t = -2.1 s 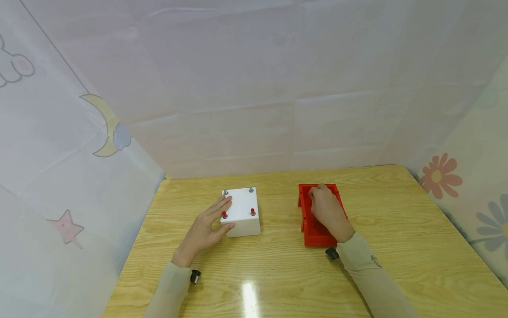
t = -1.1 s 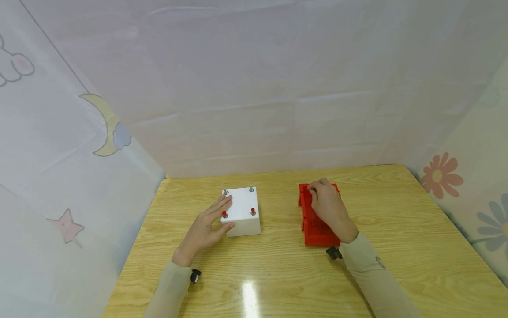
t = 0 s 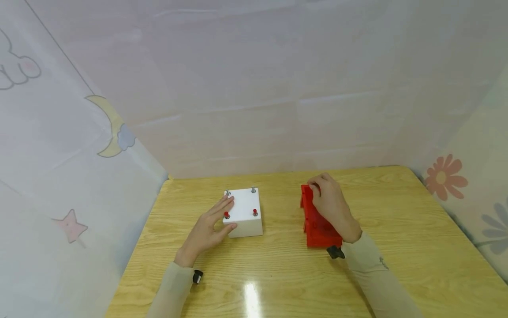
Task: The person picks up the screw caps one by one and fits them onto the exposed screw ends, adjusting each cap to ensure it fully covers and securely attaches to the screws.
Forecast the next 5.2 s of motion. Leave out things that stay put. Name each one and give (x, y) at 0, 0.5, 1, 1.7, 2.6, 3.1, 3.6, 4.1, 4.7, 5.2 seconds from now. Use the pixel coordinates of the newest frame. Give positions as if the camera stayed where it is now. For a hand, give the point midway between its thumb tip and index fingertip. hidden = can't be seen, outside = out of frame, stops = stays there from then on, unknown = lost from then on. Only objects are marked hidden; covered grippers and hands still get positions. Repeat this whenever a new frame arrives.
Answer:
small red screw cap: hidden hidden hidden (298, 186) (292, 184) (290, 182) (288, 182) (286, 182) (281, 182) (279, 182)
right hand: (315, 186) (311, 184) (307, 183) (302, 184) (297, 182) (295, 182) (293, 180) (291, 180) (286, 181) (284, 181)

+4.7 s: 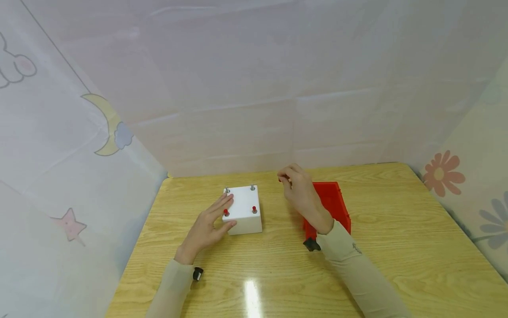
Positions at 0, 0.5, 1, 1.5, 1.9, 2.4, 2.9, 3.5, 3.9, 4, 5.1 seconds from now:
small red screw cap: (279, 180) (277, 180) (275, 178) (272, 176) (271, 176) (268, 177) (266, 176) (265, 175) (262, 174) (262, 174) (258, 173)
right hand: (284, 179) (282, 178) (279, 177) (277, 175) (275, 175) (273, 175) (271, 175) (269, 173) (267, 173) (266, 173) (262, 172)

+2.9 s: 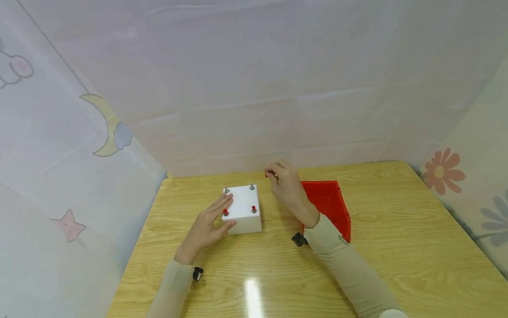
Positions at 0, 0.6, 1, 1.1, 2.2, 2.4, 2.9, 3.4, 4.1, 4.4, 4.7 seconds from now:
small red screw cap: (266, 176) (264, 174) (262, 174) (261, 174) (258, 173) (257, 173) (255, 174) (254, 175) stops
right hand: (271, 175) (269, 172) (267, 173) (266, 173) (261, 172) (260, 172) (259, 173) (258, 174) stops

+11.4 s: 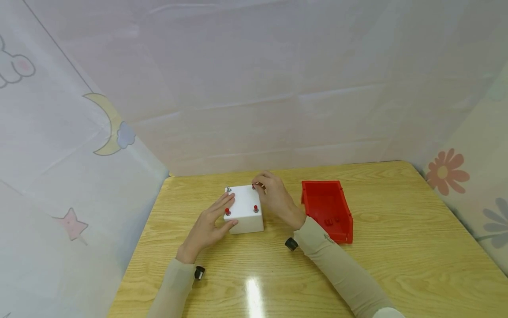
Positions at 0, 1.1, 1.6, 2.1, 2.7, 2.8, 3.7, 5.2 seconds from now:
right hand: (257, 187) (264, 191) (269, 195) (274, 198) (280, 200) (283, 199) (293, 198) (307, 206)

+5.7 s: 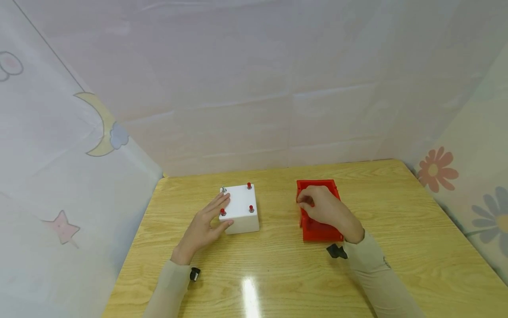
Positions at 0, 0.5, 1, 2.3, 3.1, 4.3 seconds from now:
right hand: (304, 206) (307, 206) (308, 206) (314, 212) (317, 219) (322, 223)

